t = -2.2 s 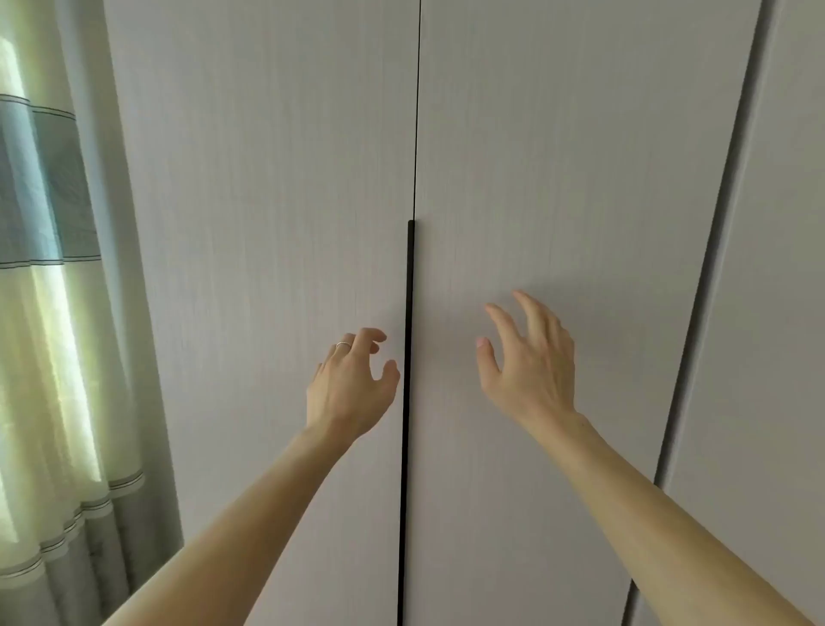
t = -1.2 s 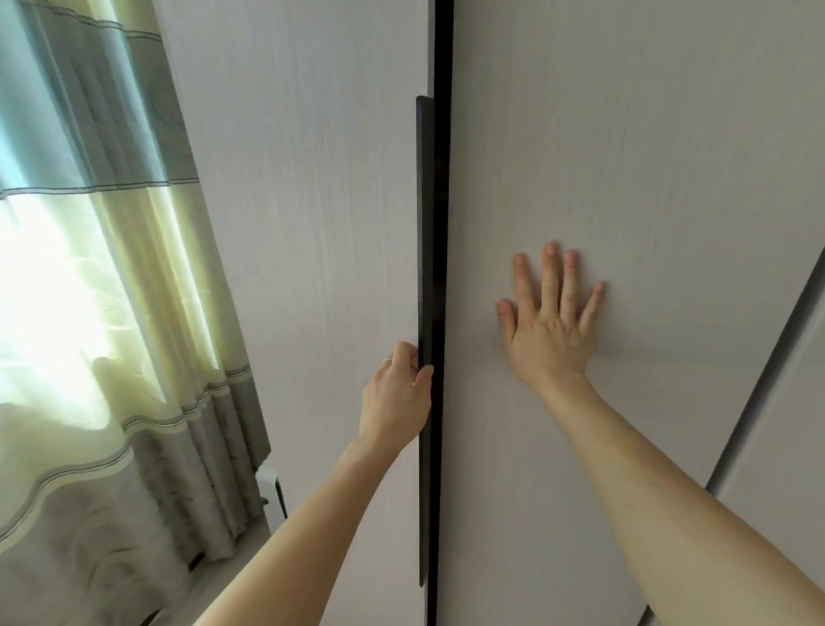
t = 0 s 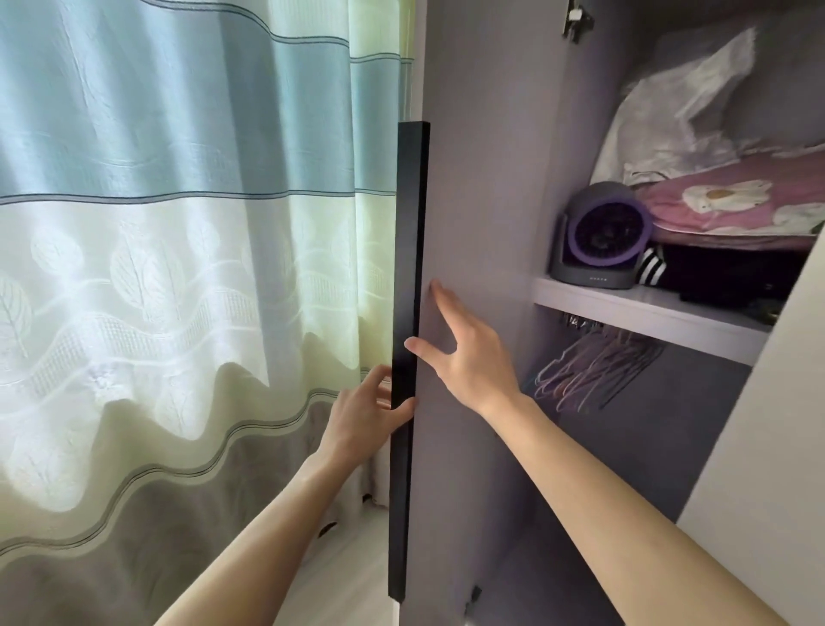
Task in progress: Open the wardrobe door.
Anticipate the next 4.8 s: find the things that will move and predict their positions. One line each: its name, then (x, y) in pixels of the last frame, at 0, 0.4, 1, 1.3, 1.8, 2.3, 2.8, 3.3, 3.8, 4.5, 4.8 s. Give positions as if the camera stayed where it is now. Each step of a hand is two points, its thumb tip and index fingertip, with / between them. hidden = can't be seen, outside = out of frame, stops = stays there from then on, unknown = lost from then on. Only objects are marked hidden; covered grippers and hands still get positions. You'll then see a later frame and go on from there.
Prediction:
wardrobe door with black handle: (470, 323) (457, 302) (558, 346) (558, 346) (558, 346) (558, 346) (558, 346) (558, 346) (558, 346) hidden hidden
plain wardrobe door: (767, 478) (767, 478) (767, 478) (767, 478) outside outside outside outside outside outside outside
left hand: (417, 400)/(400, 376) (389, 388)/(382, 358) (482, 413)/(469, 361) (627, 428)/(627, 388) (771, 418)/(748, 385) (753, 412)/(747, 402) (769, 455)/(754, 438) outside outside outside outside
right hand: (411, 337)/(438, 278) (402, 338)/(411, 283) (532, 393)/(525, 359) (729, 427)/(722, 398) outside outside outside outside outside unknown

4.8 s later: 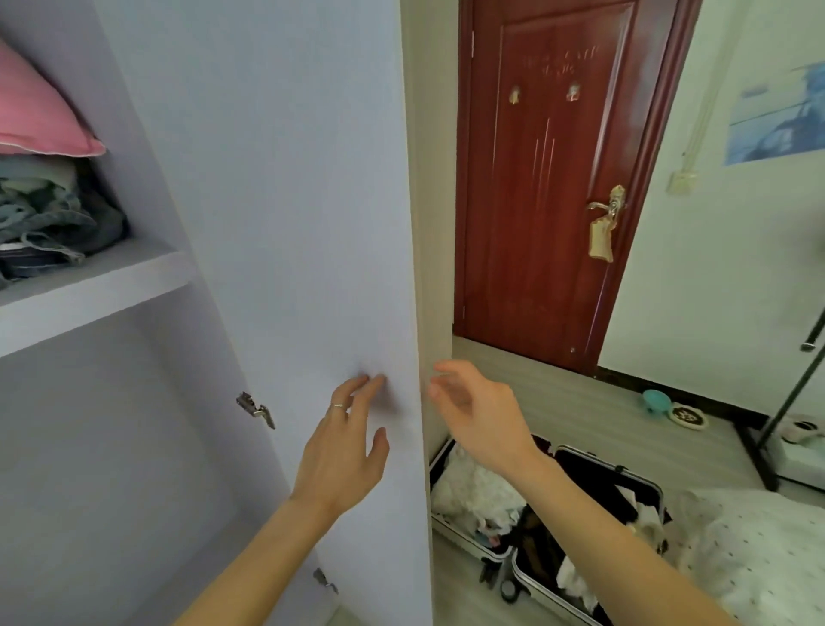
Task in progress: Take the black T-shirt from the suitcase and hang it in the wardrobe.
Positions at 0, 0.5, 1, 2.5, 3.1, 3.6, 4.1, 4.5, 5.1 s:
black T-shirt: hidden (602, 489) (602, 489) (617, 466) (655, 391) (579, 501) outside outside outside
left hand: (383, 429)/(378, 375) (527, 509)/(541, 484) (576, 486)/(579, 473) (571, 461)/(570, 446) (617, 368)/(630, 343) (578, 483)/(554, 492) outside outside outside
right hand: (432, 388)/(432, 369) (587, 543)/(585, 520) (646, 510)/(649, 506) (647, 449)/(645, 443) (653, 338)/(639, 328) (590, 415)/(582, 415) (364, 546)/(347, 563) outside outside/(38, 588)

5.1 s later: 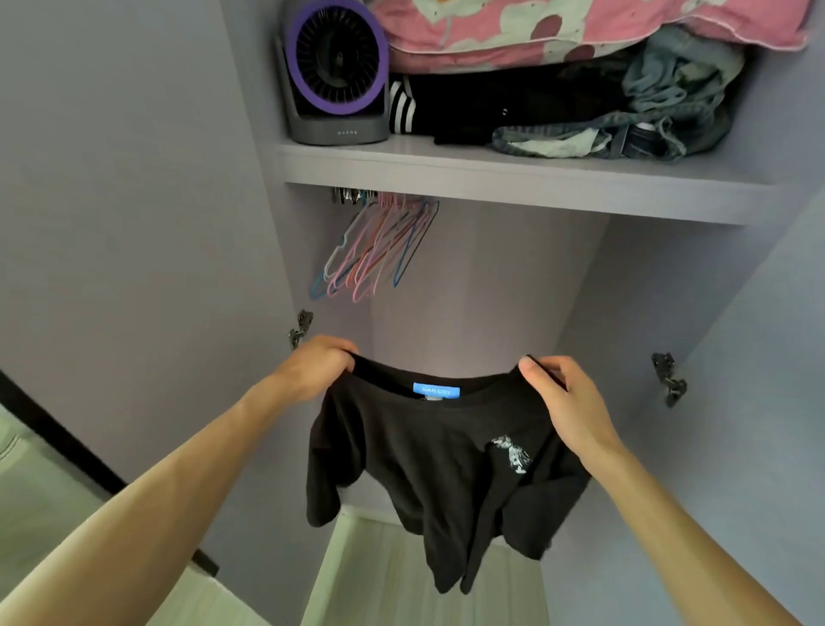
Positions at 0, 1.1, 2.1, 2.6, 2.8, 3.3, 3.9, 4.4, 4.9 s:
black T-shirt: (445, 458) (346, 370) (290, 370) (308, 369) (361, 382) (507, 494) (489, 481) (519, 470) (513, 485)
blue wire hanger: (412, 245) (412, 245) (432, 224) (455, 261) (470, 291) (510, 343) (587, 432) (587, 384) (629, 400)
left hand: (343, 370)/(352, 377) (327, 282)/(305, 279) (288, 280)/(281, 259) (333, 281)/(322, 299) (386, 303)/(385, 325) (491, 371)/(498, 391) (543, 414)/(548, 409) (455, 417)/(458, 433) (436, 419)/(429, 423)
right hand: (522, 361)/(526, 370) (411, 277)/(411, 279) (419, 247)/(423, 259) (461, 279)/(453, 305) (495, 318)/(504, 343) (562, 408)/(580, 454) (571, 402)/(562, 410) (586, 380)/(581, 382) (628, 382)/(622, 385)

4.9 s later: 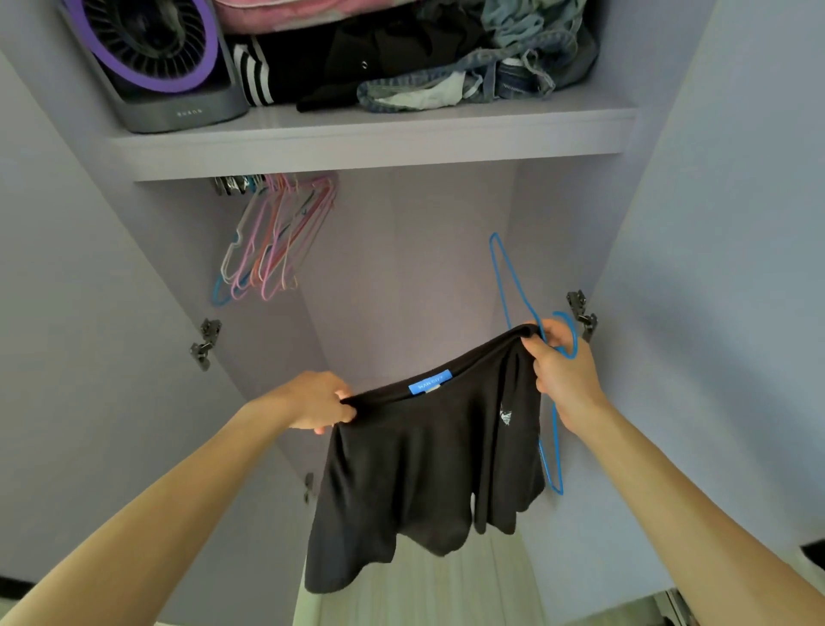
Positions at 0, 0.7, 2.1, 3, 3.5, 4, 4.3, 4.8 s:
black T-shirt: (432, 458) (407, 414) (431, 412) (441, 421) (526, 340) (508, 277) (514, 281) (524, 301)
blue wire hanger: (535, 348) (545, 318) (446, 285) (462, 280) (499, 215) (524, 175) (530, 186) (530, 184)
left hand: (350, 409)/(344, 415) (419, 301)/(406, 319) (394, 294)/(387, 307) (413, 283)/(415, 267) (453, 163)/(451, 110) (458, 169)/(453, 120) (459, 170)/(454, 119) (466, 185)/(454, 118)
right hand: (526, 333)/(519, 337) (589, 290)/(565, 314) (445, 250)/(470, 279) (552, 298)/(560, 324) (549, 241)/(550, 250) (532, 219)/(551, 203) (537, 225)/(550, 210) (536, 219)/(557, 200)

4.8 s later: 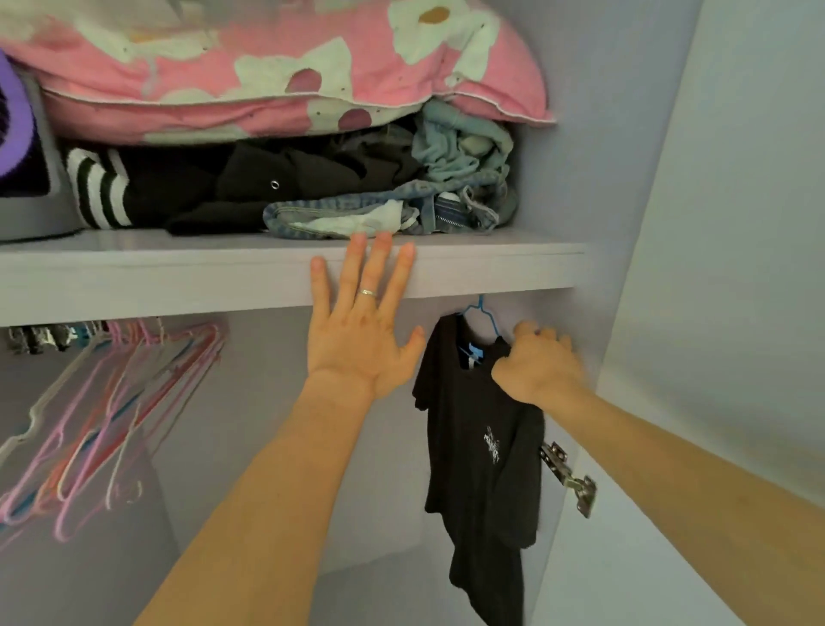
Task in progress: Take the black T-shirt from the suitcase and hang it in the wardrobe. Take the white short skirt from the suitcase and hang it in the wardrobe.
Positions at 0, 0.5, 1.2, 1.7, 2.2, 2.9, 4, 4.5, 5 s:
left hand: (421, 324)/(401, 243) (640, 507)/(605, 381) outside outside outside outside unknown
right hand: (502, 361)/(519, 337) outside/(781, 487) unknown

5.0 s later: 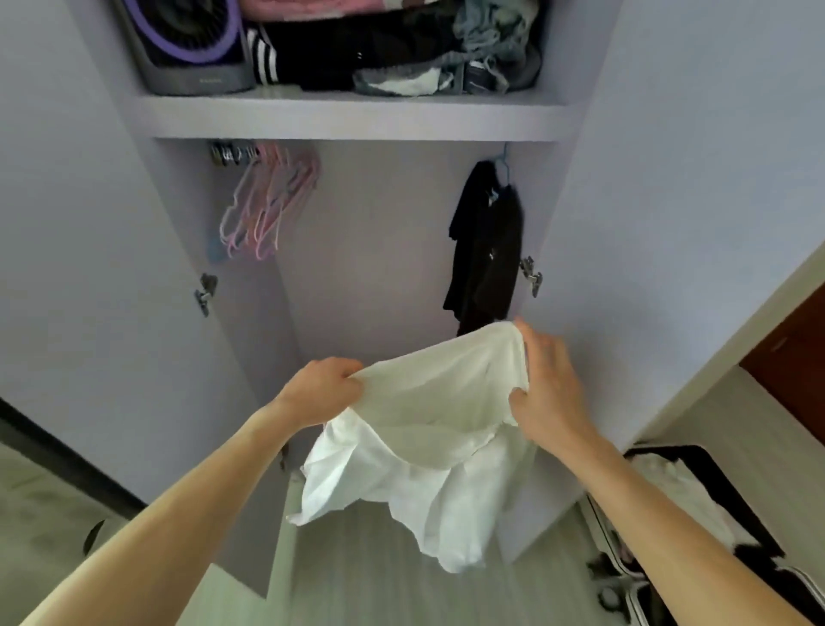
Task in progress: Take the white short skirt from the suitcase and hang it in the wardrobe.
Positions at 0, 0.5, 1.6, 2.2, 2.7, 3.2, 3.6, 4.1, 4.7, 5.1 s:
white pleated short skirt: (425, 439) (321, 427) (368, 370) (382, 388) (304, 359) (179, 340) (183, 339) (188, 330) (311, 368) (386, 389)
pale pink wire hanger: hidden hidden hidden hidden hidden (280, 197) (276, 195) (323, 188) (352, 235) (389, 267)
left hand: (351, 387)/(353, 394) (340, 317)/(340, 320) (274, 343)/(272, 345) (266, 331)/(267, 348) (203, 260)/(196, 267) (146, 234)/(150, 195) (146, 234)/(148, 195) (152, 239)/(136, 240) (318, 283)/(329, 289) (364, 290)/(374, 304)
right hand: (524, 390)/(514, 322) (375, 396)/(397, 397) (441, 251)/(431, 249) (473, 287)/(467, 296) (380, 270)/(378, 276) (260, 225)/(285, 219) (276, 213)/(284, 220) (336, 210)/(334, 240) (399, 272)/(423, 301) (402, 344)/(420, 361)

